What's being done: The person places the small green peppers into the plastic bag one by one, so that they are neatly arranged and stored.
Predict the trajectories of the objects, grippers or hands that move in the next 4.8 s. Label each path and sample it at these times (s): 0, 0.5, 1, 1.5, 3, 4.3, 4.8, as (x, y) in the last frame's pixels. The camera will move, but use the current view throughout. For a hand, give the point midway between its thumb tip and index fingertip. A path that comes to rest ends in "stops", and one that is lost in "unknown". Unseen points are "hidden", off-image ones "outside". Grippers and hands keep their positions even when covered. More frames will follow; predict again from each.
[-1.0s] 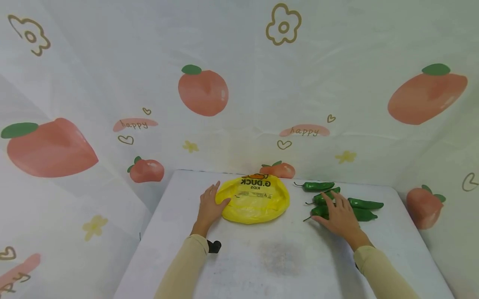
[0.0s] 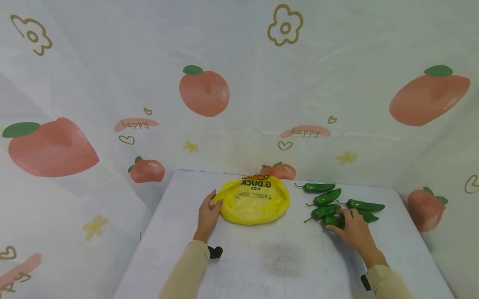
small green pepper: (334, 222) (332, 223) (332, 224) (332, 224) (312, 194) (287, 184) (278, 182)
right hand: (333, 222) (332, 225) (331, 225) (332, 225) (310, 196) (284, 185) (274, 183)

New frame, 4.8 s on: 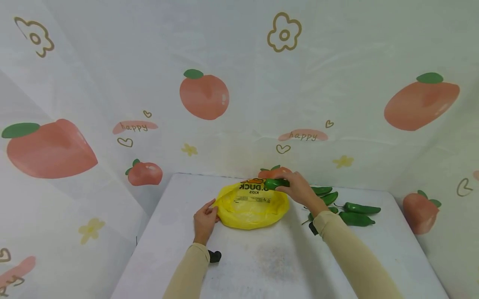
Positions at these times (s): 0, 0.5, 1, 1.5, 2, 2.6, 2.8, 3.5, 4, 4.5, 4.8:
small green pepper: (276, 184) (267, 186) (260, 188) (255, 191) (251, 191) (249, 193) (248, 195) (252, 192) stops
right hand: (273, 185) (263, 186) (257, 188) (253, 191) (250, 193) (248, 192) (247, 192) (248, 188) (252, 184) (260, 185) (268, 188)

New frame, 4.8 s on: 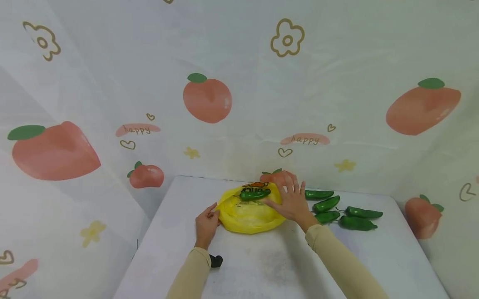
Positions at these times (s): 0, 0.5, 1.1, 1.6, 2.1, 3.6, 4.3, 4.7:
small green pepper: (326, 217) (326, 217) (326, 217) (326, 217) (322, 218) (315, 223) (315, 212) (309, 205)
right hand: (269, 191) (283, 195) (296, 202) (305, 212) (310, 217) (304, 224) (304, 212) (300, 205)

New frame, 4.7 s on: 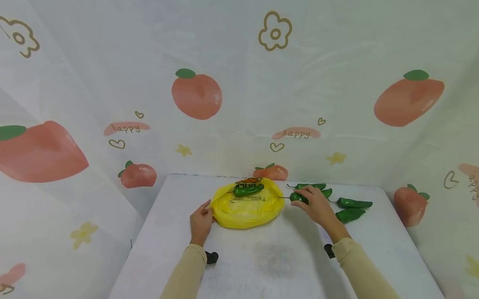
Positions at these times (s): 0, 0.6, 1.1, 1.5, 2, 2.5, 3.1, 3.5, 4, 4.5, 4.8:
small green pepper: (301, 199) (287, 190) (277, 185) (267, 184) (257, 183) (251, 188) (245, 191) (244, 193) (242, 194) (242, 195) (242, 200)
right hand: (292, 200) (280, 191) (268, 185) (261, 185) (252, 185) (245, 188) (238, 192) (235, 195) stops

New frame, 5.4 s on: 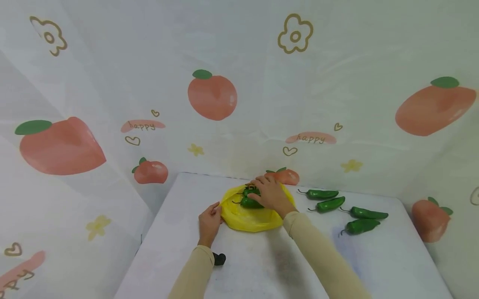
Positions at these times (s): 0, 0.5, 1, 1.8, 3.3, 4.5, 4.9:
small green pepper: (330, 204) (330, 204) (330, 204) (330, 204) (330, 204) (322, 209) (320, 208)
right hand: (248, 190) (256, 185) (270, 188) (290, 192) (320, 206) (317, 210) (315, 208)

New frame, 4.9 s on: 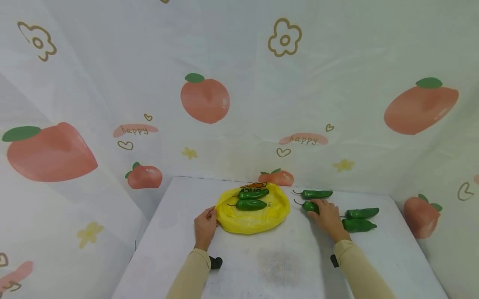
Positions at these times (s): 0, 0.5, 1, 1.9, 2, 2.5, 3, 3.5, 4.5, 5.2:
small green pepper: (314, 208) (314, 202) (309, 198) (291, 195) (288, 194) (275, 190) (260, 195) (251, 199) (246, 209) (245, 216)
right hand: (310, 208) (310, 202) (305, 199) (287, 196) (284, 195) (269, 192) (257, 197) (247, 203) (239, 211) (240, 210)

